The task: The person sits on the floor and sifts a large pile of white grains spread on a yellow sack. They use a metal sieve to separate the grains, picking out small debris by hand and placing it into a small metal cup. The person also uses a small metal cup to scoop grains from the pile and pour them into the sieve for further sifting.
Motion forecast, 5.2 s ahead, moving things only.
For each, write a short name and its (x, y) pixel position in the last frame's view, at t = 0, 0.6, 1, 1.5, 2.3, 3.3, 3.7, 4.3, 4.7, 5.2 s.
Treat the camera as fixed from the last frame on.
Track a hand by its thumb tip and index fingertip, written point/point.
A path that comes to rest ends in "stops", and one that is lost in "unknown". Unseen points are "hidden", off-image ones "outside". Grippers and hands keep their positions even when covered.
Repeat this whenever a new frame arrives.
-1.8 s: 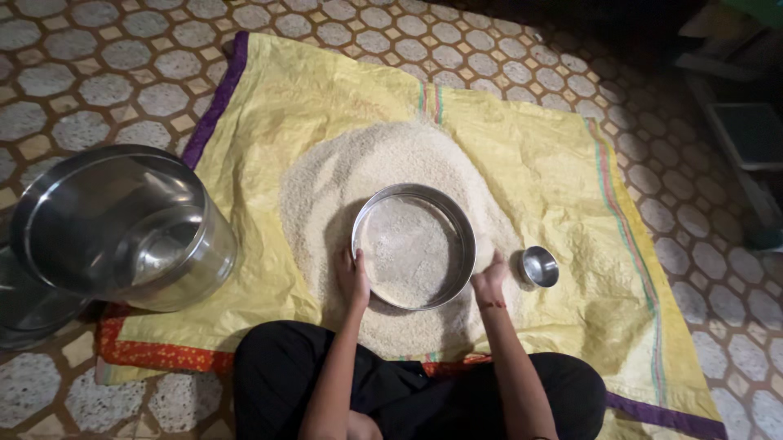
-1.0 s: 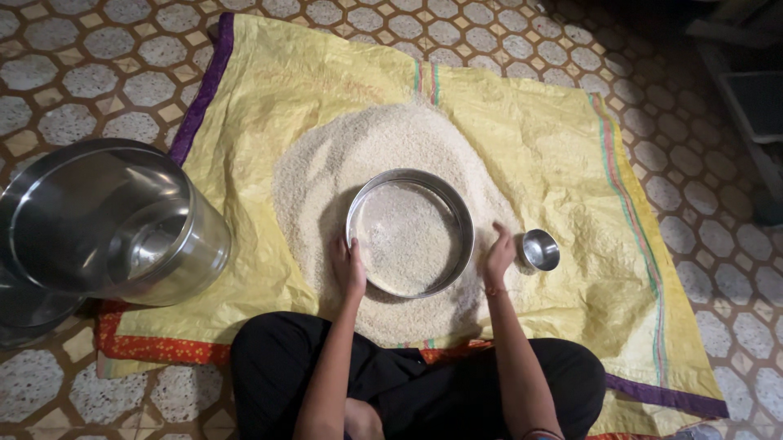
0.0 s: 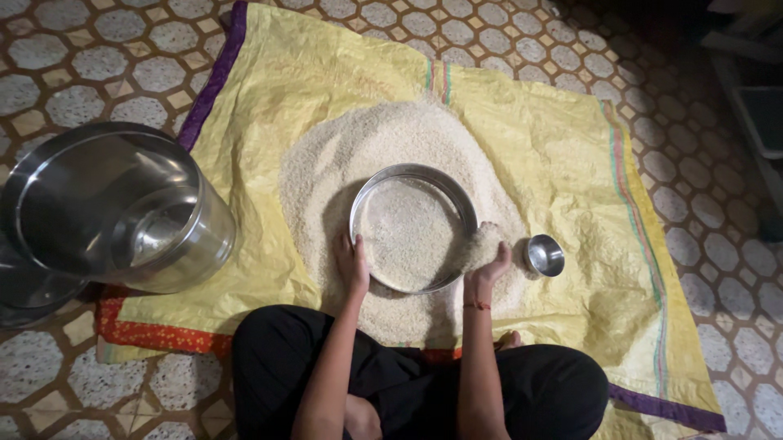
round metal sieve: (414, 229) (413, 230) (413, 230) (413, 231) (416, 229) (419, 230) (404, 242) (467, 225) (453, 235) (444, 246)
left hand: (359, 237)/(345, 230) (359, 237)/(341, 233) (360, 239)/(344, 232) (361, 240)/(348, 225) (364, 240)/(351, 228) (364, 235)/(350, 228) (354, 234)/(348, 223) (393, 188)/(390, 195) (366, 197)/(376, 196) (335, 215)/(310, 194)
right hand: (506, 245)/(498, 228) (481, 231)/(465, 221) (434, 256)/(442, 264) (464, 220)/(456, 218) (386, 277)/(380, 269) (429, 232)/(432, 220) (448, 248)/(454, 243) (537, 255)/(518, 243) (530, 252)/(510, 243) (516, 260)/(512, 242)

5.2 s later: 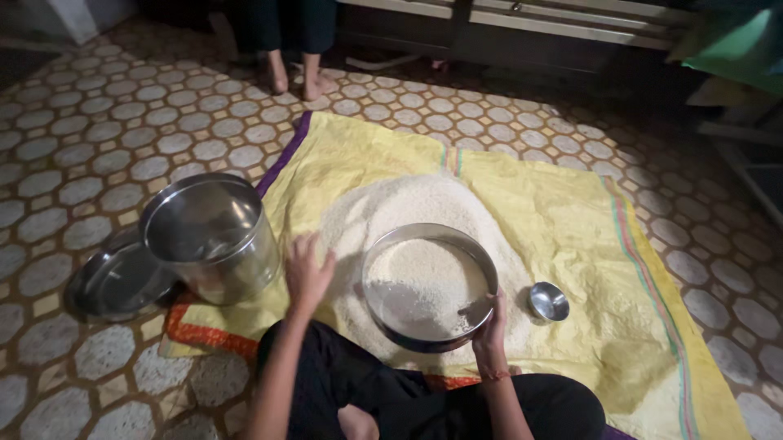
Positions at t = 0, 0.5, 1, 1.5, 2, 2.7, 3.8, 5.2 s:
round metal sieve: (429, 285) (413, 292) (394, 291) (407, 298) (406, 302) stops
left hand: (332, 251)/(315, 235) (350, 287)/(364, 287) (335, 289)/(349, 281) (355, 294)/(354, 286) stops
right hand: (492, 296)/(490, 281) (479, 296)/(472, 284) (460, 306)/(458, 293) (458, 297)/(463, 293) (372, 324)/(369, 330) (369, 296)/(378, 271) (418, 306)/(421, 306) (429, 295)/(432, 308)

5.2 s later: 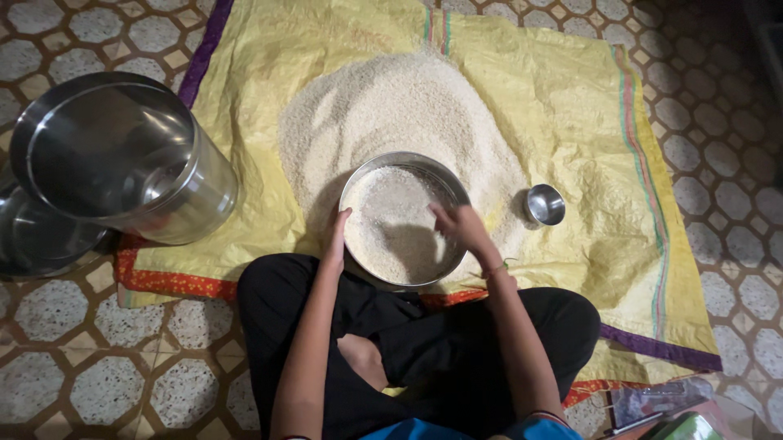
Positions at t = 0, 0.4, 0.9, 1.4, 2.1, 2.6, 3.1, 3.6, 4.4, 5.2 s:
right hand: (435, 210)/(437, 223) (426, 208)/(431, 220) (410, 200)/(423, 177) (362, 230)/(353, 206) (428, 235)/(418, 205) (388, 184)/(387, 182) (382, 183)/(379, 174) (418, 185)/(417, 182) (391, 203)/(392, 200) (402, 223)/(401, 223)

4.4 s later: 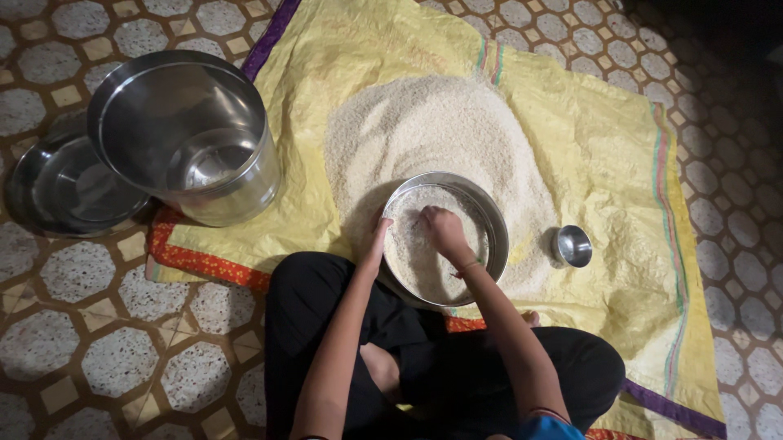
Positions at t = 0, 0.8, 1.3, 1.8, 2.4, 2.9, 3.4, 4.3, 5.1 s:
right hand: (424, 219)/(426, 216) (433, 241)/(431, 240) (456, 233)/(449, 232) (441, 243)/(434, 246) (413, 271)/(418, 267) (471, 226)/(465, 229) (467, 245)/(473, 246) (440, 245)/(441, 248) (438, 242)/(437, 250)

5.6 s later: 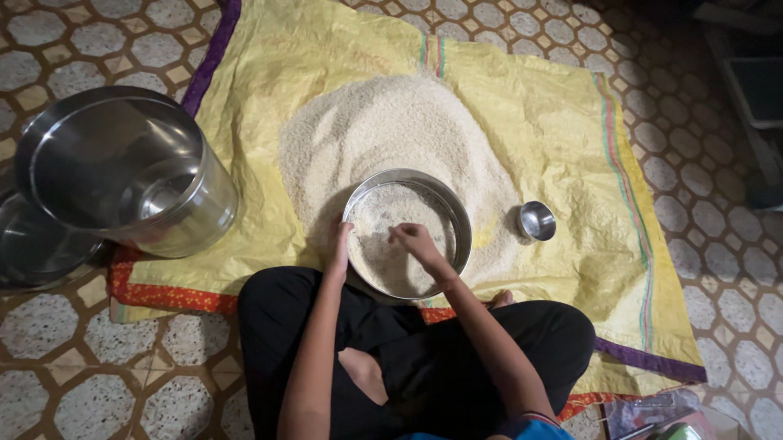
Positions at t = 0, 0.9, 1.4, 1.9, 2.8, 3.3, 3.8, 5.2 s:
right hand: (391, 232)/(394, 240) (447, 224)/(443, 225) (413, 275)/(415, 269) (437, 241)/(434, 242) (584, 204)/(553, 199) (585, 195)/(555, 198) (577, 195)/(564, 192) (418, 226)/(415, 231)

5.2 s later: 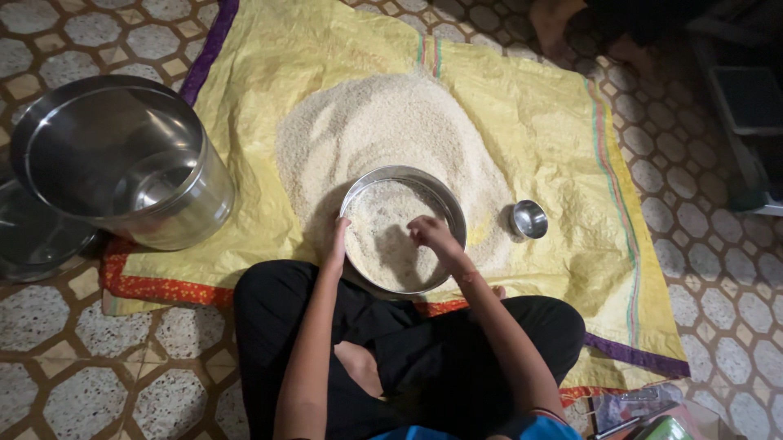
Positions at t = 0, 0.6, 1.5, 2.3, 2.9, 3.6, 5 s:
right hand: (415, 223)/(411, 228) (402, 238)/(407, 237) (403, 239)/(410, 241) (422, 224)/(420, 230) (401, 240)/(406, 243) (409, 229)/(414, 234) (401, 244)/(403, 243)

